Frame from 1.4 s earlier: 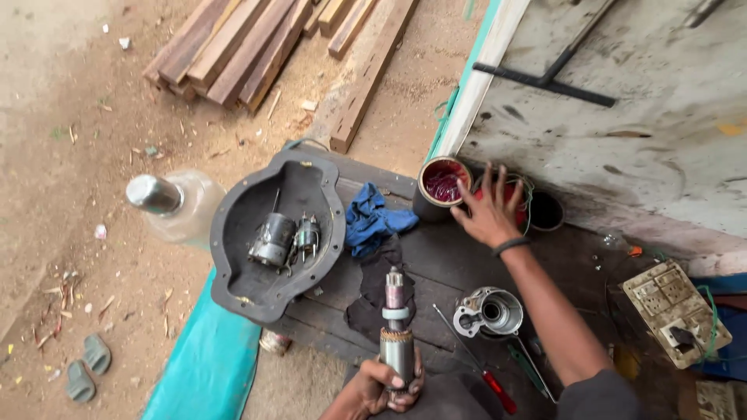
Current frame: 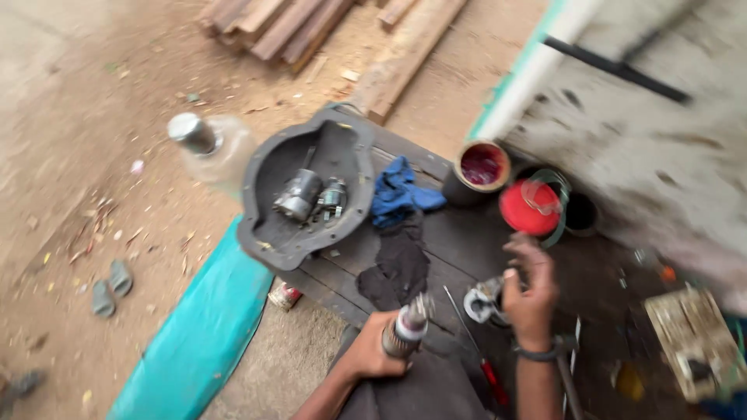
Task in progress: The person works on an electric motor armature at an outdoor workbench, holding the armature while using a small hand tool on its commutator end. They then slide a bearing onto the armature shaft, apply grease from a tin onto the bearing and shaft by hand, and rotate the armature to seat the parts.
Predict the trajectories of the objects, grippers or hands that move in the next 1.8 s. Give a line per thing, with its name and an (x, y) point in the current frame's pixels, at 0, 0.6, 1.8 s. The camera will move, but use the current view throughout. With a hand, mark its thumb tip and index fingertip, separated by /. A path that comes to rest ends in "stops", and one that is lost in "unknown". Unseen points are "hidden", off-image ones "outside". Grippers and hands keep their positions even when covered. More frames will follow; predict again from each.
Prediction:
motor armature with pinion gear: (406, 328) (310, 346) (348, 282)
left hand: (407, 367)/(416, 341) (321, 368)/(320, 346) (340, 317)/(348, 297)
right hand: (507, 268)/(512, 251) (324, 226)/(312, 222) (423, 304)/(418, 297)

